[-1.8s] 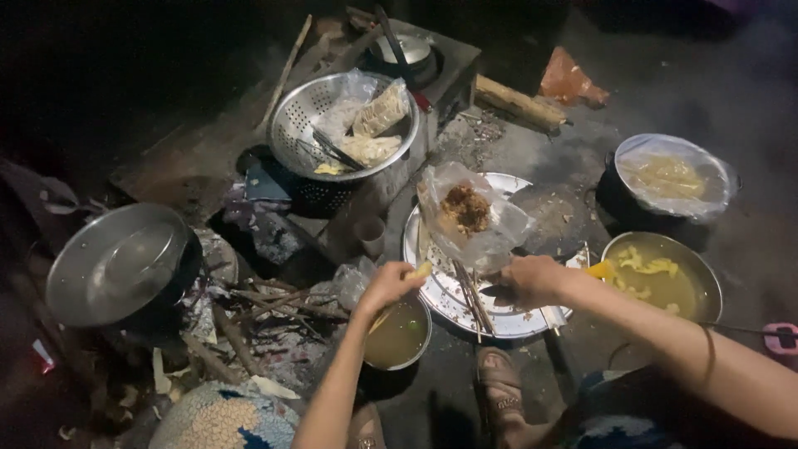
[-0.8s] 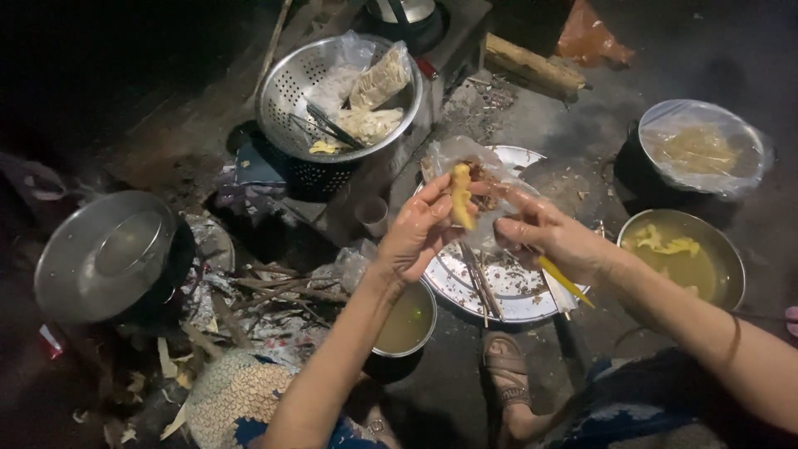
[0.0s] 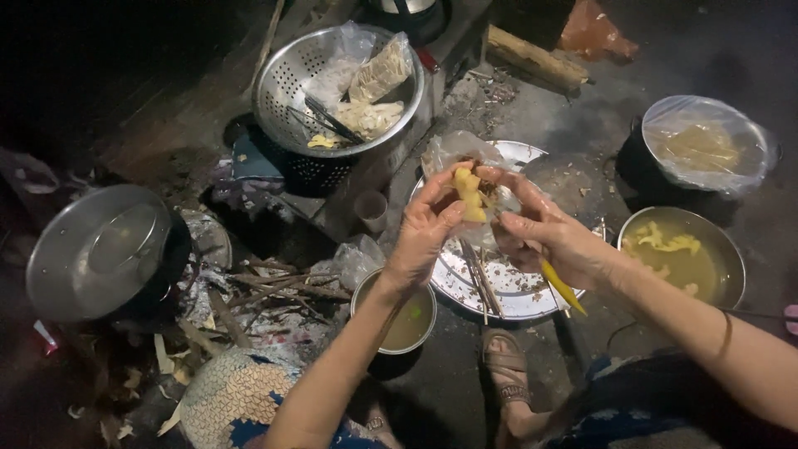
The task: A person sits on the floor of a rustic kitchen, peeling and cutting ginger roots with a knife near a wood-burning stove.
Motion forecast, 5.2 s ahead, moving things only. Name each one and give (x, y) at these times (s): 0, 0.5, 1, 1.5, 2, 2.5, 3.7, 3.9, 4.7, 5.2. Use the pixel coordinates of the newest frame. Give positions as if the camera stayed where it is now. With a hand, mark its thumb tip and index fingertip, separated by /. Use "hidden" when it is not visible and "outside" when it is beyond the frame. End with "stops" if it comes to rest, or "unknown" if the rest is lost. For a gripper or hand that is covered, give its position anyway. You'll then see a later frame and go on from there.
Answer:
small yellow-handled knife: (546, 266) (553, 253) (551, 254) (544, 266) (544, 259) (548, 258) (560, 252) (555, 264) (556, 258) (548, 269)
left hand: (468, 203)/(466, 161) (475, 206)/(472, 166) (476, 210)/(468, 169) (472, 212)/(470, 173) (455, 199)/(459, 164) (455, 207)/(464, 168) (461, 207)/(478, 187) (457, 203)/(474, 183) (459, 207)/(463, 176) (457, 205)/(466, 180)
right hand: (496, 213)/(477, 173) (515, 198)/(497, 181) (509, 202)/(494, 189) (498, 217)/(487, 194) (502, 208)/(484, 189) (505, 205)/(487, 176) (518, 202)/(502, 180) (504, 212)/(490, 172) (513, 206)/(498, 170) (497, 230)/(484, 179)

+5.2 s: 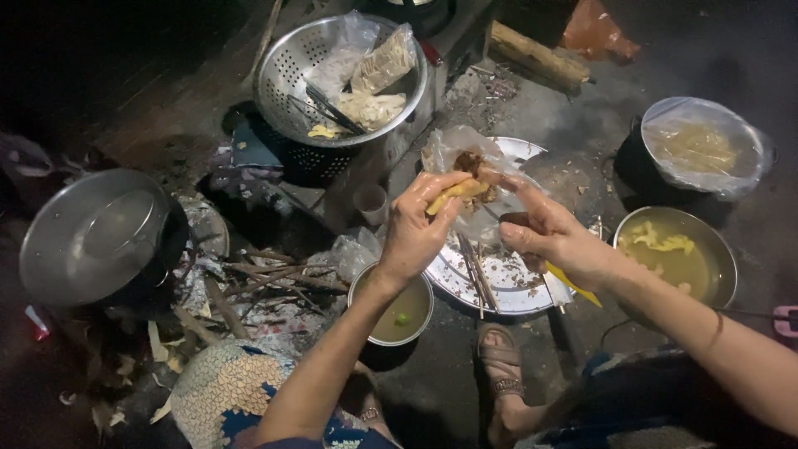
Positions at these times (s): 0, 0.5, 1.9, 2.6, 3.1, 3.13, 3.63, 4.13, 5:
peeled ginger piece: (456, 193) (460, 201) (444, 186) (447, 196) (451, 194) (451, 194) (452, 195) (444, 192) (487, 178)
small yellow-handled knife: (550, 267) (561, 256) (559, 259) (558, 264) (544, 272) (544, 272) (543, 273) (554, 252) (602, 160)
left hand: (460, 201)/(469, 176) (463, 207)/(474, 188) (446, 194)/(440, 180) (455, 201)/(455, 185) (456, 200)/(447, 186) (455, 200)/(447, 186) (458, 200)/(449, 187) (452, 201)/(441, 182) (465, 199)/(468, 164)
right hand: (499, 227)/(488, 175) (512, 211)/(488, 192) (512, 210)/(489, 180) (510, 219)/(485, 196) (491, 226)/(475, 190) (491, 223)/(475, 191) (488, 226)/(474, 198) (513, 189)/(496, 165) unknown

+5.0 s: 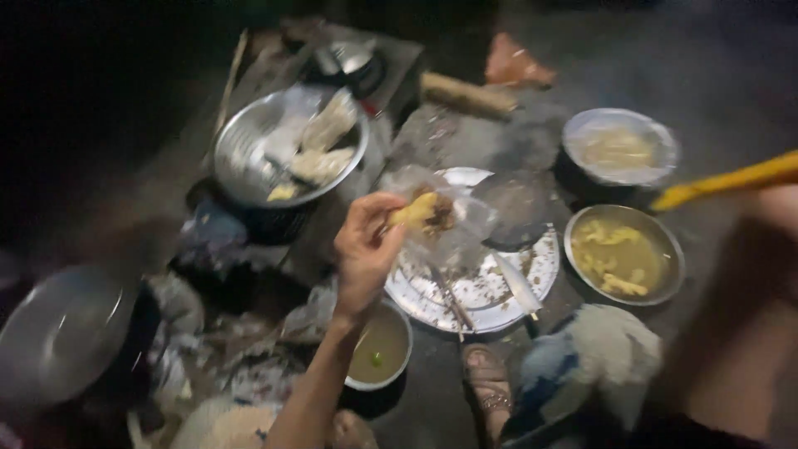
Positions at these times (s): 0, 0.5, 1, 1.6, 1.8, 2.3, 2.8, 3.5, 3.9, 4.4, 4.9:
peeled ginger piece: (415, 211) (409, 205) (414, 212) (407, 210) (408, 211) (402, 207) (409, 214) (406, 216) (404, 217) (398, 231) (394, 239)
small yellow-handled knife: (495, 177) (499, 107) (489, 265) (498, 250) (503, 241) (500, 255) (501, 253) (478, 280) (479, 277) (425, 251) (427, 250)
left hand: (401, 233)/(395, 202) (410, 232)/(398, 203) (414, 228)/(405, 206) (407, 226)/(390, 208) (408, 229)/(390, 214) (405, 231)/(384, 214) (413, 238)/(395, 222) (409, 237)/(393, 224) (409, 238)/(393, 225) (402, 243)/(391, 228) (399, 250)/(394, 233)

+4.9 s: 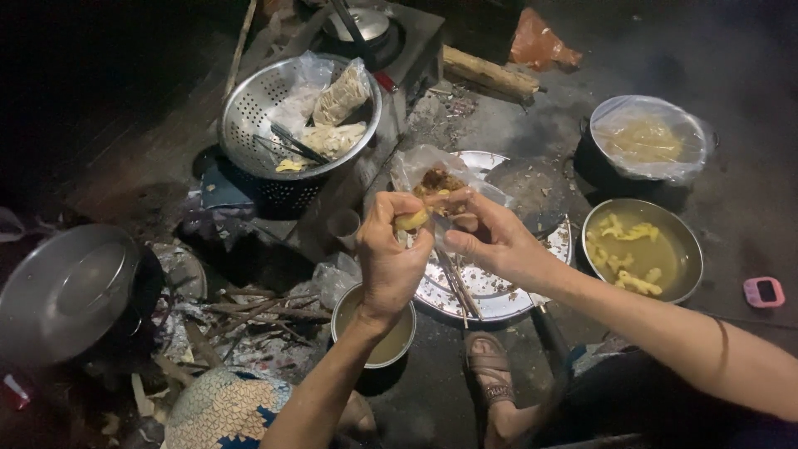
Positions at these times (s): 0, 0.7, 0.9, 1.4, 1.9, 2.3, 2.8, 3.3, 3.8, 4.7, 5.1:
peeled ginger piece: (418, 216) (427, 216) (402, 187) (399, 198) (431, 223) (429, 231) (431, 239) (426, 238) (428, 231) (419, 240) (415, 241)
small yellow-handled knife: (451, 229) (519, 269) (555, 285) (558, 282) (505, 258) (513, 251) (519, 246) (516, 250) stops
left hand: (421, 228)/(418, 209) (428, 223)/(428, 213) (402, 204)/(385, 196) (383, 202)/(399, 206) (417, 218)/(436, 221) (417, 222)/(429, 230) (422, 231)/(434, 243) (419, 228)/(431, 240) (412, 225)/(426, 235) stops
right hand: (445, 236)/(434, 206) (455, 212)/(452, 205) (459, 232)/(454, 214) (461, 228)/(443, 211) (454, 212)/(439, 185) (454, 220)/(438, 201) (459, 220)/(443, 216) (459, 225)/(442, 212) (457, 223)/(439, 198) (456, 233)/(439, 224) (459, 242)/(442, 228)

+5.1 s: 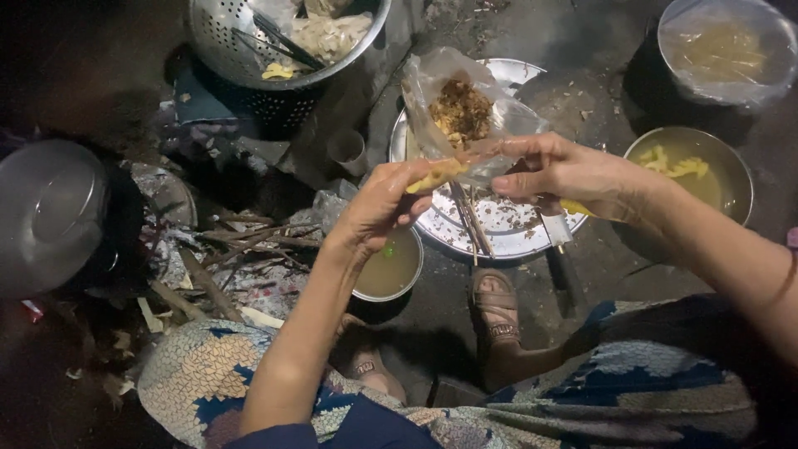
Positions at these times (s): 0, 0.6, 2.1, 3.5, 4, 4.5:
peeled ginger piece: (435, 177) (435, 148) (430, 142) (424, 165) (426, 127) (417, 147)
small yellow-handled knife: (564, 203) (561, 200) (542, 211) (526, 222) (529, 221) (530, 228)
left hand: (431, 162)/(448, 165) (430, 170)/(435, 144) (453, 171)/(419, 125) (450, 183)/(443, 134) (422, 162)/(402, 146) (448, 174)/(418, 114)
right hand: (491, 184)/(470, 164) (491, 161)/(470, 136) (480, 161)/(462, 139) (460, 182)/(443, 159) (467, 170)/(448, 141) (462, 179)/(446, 144)

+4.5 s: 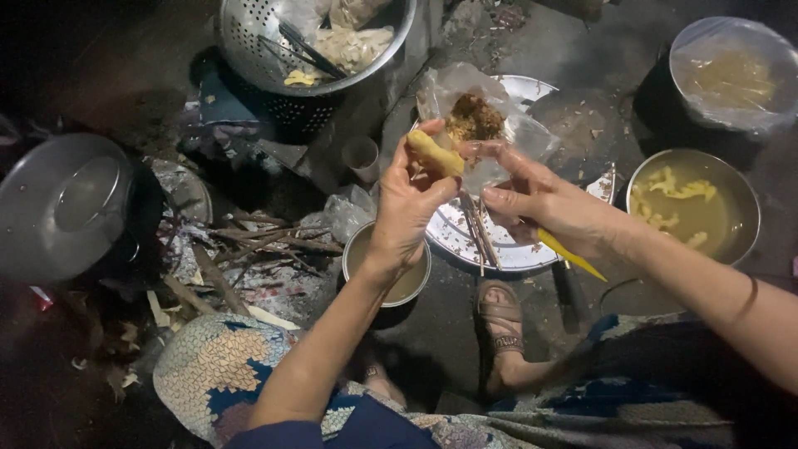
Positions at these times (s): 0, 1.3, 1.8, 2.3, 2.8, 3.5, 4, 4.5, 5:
peeled ginger piece: (435, 153) (454, 158) (460, 164) (457, 154) (458, 165) (465, 161) (458, 153) (456, 149) (460, 154)
small yellow-handled knife: (542, 236) (554, 218) (546, 229) (552, 218) (548, 222) (554, 215) (552, 229) (549, 230) (552, 223)
left hand: (464, 181)/(437, 122) (481, 196)/(464, 145) (486, 193)/(475, 163) (482, 189)/(464, 147) (478, 188)/(462, 153) (466, 178)/(462, 143) (464, 178)/(453, 136) stops
right hand: (479, 186)/(463, 152) (499, 164)/(479, 145) (486, 185)/(473, 140) (498, 170)/(477, 146) (495, 168)/(478, 154) (503, 156)/(484, 137) (494, 176)/(473, 158) (491, 181)/(470, 160) (500, 164)/(478, 146)

